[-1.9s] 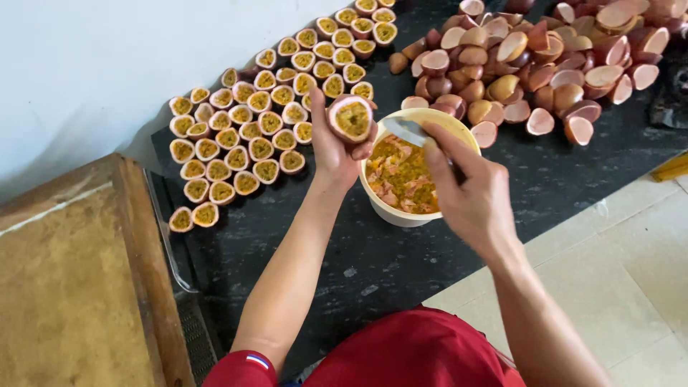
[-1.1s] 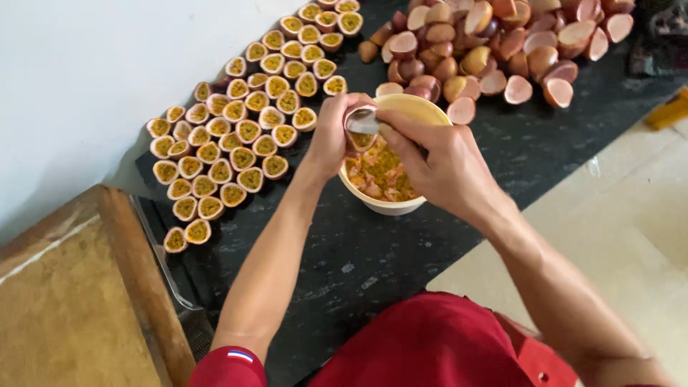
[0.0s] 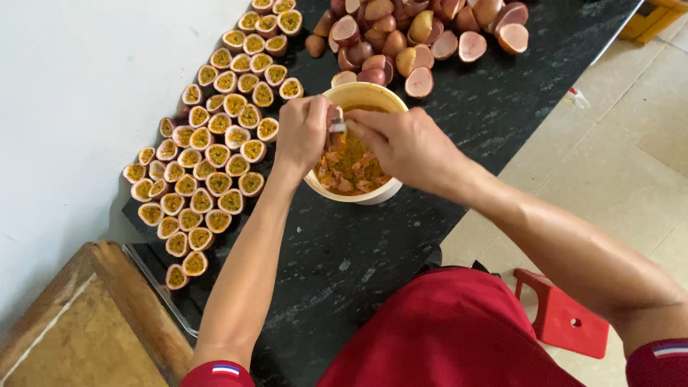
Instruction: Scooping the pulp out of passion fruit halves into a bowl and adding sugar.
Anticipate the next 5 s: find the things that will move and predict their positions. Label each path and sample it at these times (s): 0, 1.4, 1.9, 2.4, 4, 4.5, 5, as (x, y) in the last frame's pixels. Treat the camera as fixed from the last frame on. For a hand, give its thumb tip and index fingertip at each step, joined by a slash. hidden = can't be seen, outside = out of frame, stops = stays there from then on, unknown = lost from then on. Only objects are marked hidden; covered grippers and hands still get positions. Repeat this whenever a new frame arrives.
passion fruit half: (332, 125) (331, 111) (258, 95) (330, 60) hidden hidden hidden
metal spoon: (344, 127) (363, 97) (369, 112) (405, 120) (464, 70) stops
left hand: (322, 98)/(335, 126) (324, 104)/(324, 91) (228, 102)/(239, 80) (312, 34)/(332, 48) (384, 58)/(377, 59) unknown
right hand: (356, 130)/(347, 114) (354, 131)/(351, 126) (369, 138)/(370, 125) (440, 125)/(411, 105) outside outside outside

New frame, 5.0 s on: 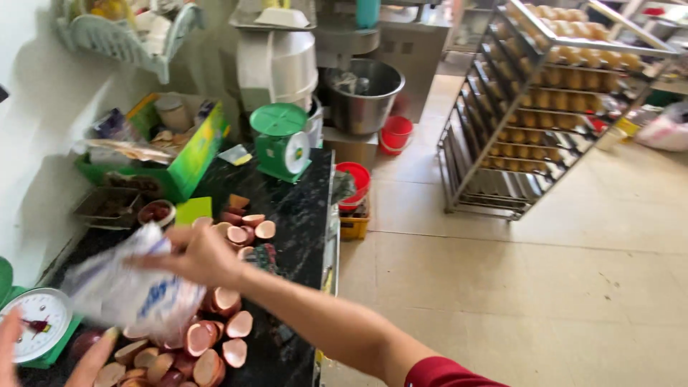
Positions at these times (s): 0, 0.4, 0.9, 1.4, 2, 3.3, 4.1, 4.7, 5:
printed plastic sugar bag: (138, 288) outside outside outside outside outside hidden outside hidden
right hand: (140, 265)/(163, 263) outside outside outside outside unknown

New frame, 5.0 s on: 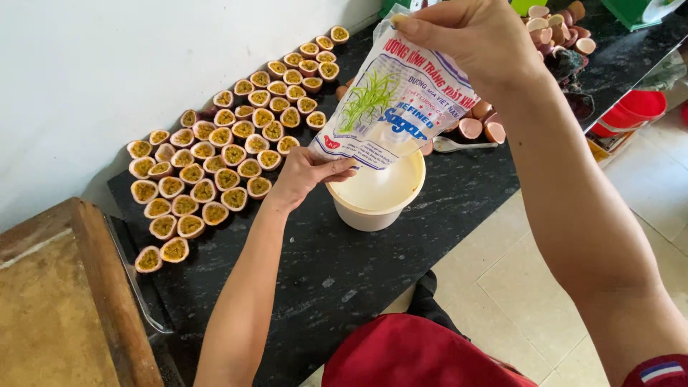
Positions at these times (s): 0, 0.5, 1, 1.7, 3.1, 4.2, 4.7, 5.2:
printed plastic sugar bag: (398, 99) (382, 90) (386, 100) (414, 78) (440, 79) (456, 66) (466, 60) (470, 85)
left hand: (347, 164)/(349, 161) (342, 158)/(347, 152) (342, 162)/(345, 155) (345, 165)/(346, 160) (341, 188)/(338, 178) (360, 151)/(355, 145) (369, 142)/(366, 138) (377, 137)/(370, 124)
right hand: (404, 30)/(399, 30) (439, 57)/(440, 48) (451, 60)/(449, 55) (461, 58)/(455, 46) (444, 44)/(418, 14) (485, 77)/(469, 75) (489, 91)/(477, 49) (483, 107)/(469, 94)

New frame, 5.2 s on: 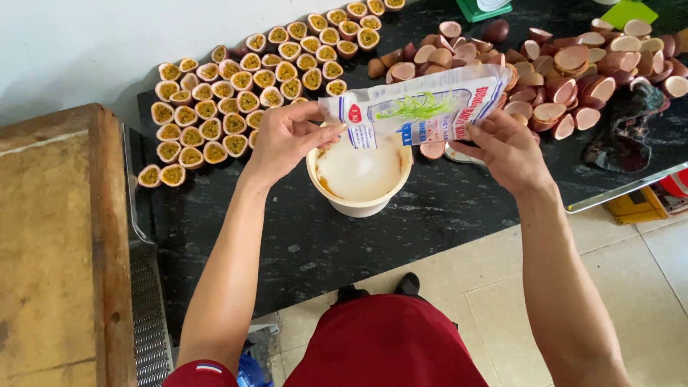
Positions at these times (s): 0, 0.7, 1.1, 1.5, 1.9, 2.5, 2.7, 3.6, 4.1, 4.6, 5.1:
metal spoon: (464, 157) (464, 157) (464, 157) (464, 157) (464, 157) (464, 157) (464, 157) (464, 157) (464, 157) (464, 157) (450, 150)
printed plastic sugar bag: (419, 108) (425, 118) (410, 117) (377, 110) (354, 106) (471, 47) (584, 56) (587, 47) stops
left hand: (336, 130)/(337, 116) (325, 119)/(331, 108) (333, 145)/(337, 135) (325, 160)/(322, 153) (315, 162)/(317, 155) (323, 130)/(326, 123) (323, 120)/(327, 121) outside/(668, 176) (656, 157)/(585, 161) (268, 133)/(271, 135) (186, 191)/(162, 187)
right hand: (474, 129)/(466, 111) (476, 130)/(468, 122) (485, 121)/(478, 110) (464, 88)/(454, 83) (434, 79)/(428, 74) (565, 71)/(557, 58) (622, 113)/(611, 105) (583, 70)/(588, 58) outside (461, 127)/(462, 119) (473, 188)/(469, 176)

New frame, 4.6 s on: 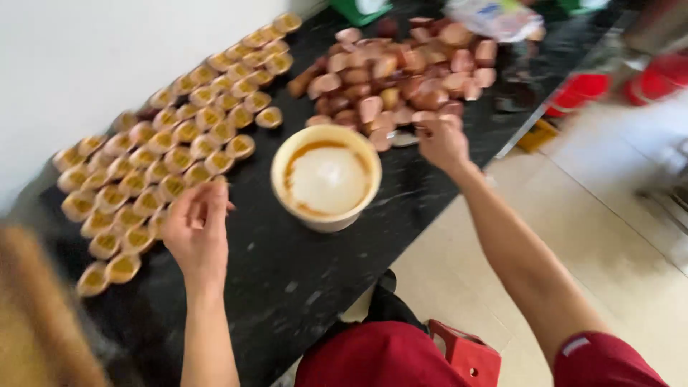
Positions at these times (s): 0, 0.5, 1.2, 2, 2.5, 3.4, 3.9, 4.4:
metal spoon: (409, 139) (403, 146) (392, 160) (302, 188) (273, 194) (319, 192) (324, 213) (326, 197)
passion fruit half: (123, 268) (123, 268) (124, 265) (271, 167) (283, 171) (311, 181) (317, 190) (312, 184)
left hand: (230, 191)/(234, 190) (139, 265)/(107, 268) (138, 257)/(108, 257) (231, 139)/(288, 158) (264, 140)/(289, 171) (305, 150)/(325, 175) (318, 166)/(318, 191) (318, 159)/(316, 178)
right hand: (426, 131)/(425, 123) (446, 186)/(440, 174) (395, 170)/(402, 173) (319, 196)/(314, 168) (296, 202)/(291, 177) (332, 194)/(326, 171) (337, 214)/(322, 204) (335, 199)/(328, 182)

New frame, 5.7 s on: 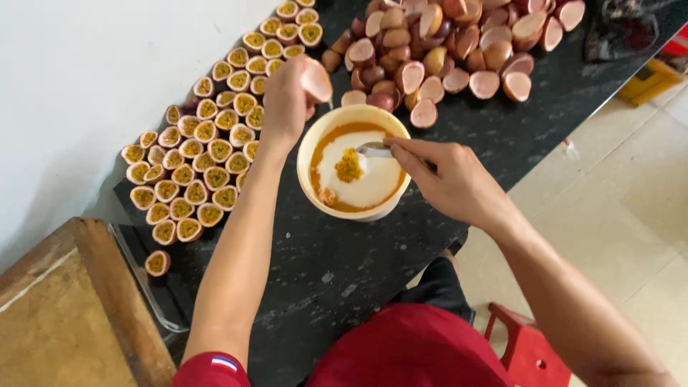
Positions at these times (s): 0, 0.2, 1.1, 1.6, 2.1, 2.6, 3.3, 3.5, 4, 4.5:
metal spoon: (385, 152) (385, 157) (348, 169) (346, 148) (345, 140) (316, 135) (330, 157) (338, 160) (334, 144) (351, 162)
passion fruit half: (315, 81) (359, 59) hidden hidden hidden hidden hidden hidden hidden hidden
passion fruit half: (157, 263) (157, 263) (165, 264) (167, 228) (257, 148) (301, 139) (326, 145) (325, 142) (322, 137) (322, 137)
left hand: (304, 58)/(321, 81) (349, 38)/(358, 65) (176, 276)/(161, 264) (182, 220)/(179, 217) (220, 127)/(272, 134) (286, 105)/(309, 137) (319, 119)/(331, 149) (317, 125)/(318, 137) (313, 109)/(320, 142) (307, 105)/(317, 137)
right hand: (396, 158)/(390, 142) (399, 161)/(391, 144) (359, 172)/(355, 158) (359, 151)/(351, 136) (357, 146)/(348, 128) (331, 143)/(324, 121) (340, 162)/(327, 143) (348, 164)/(340, 153) (348, 152)/(338, 134) (363, 166)/(355, 152)

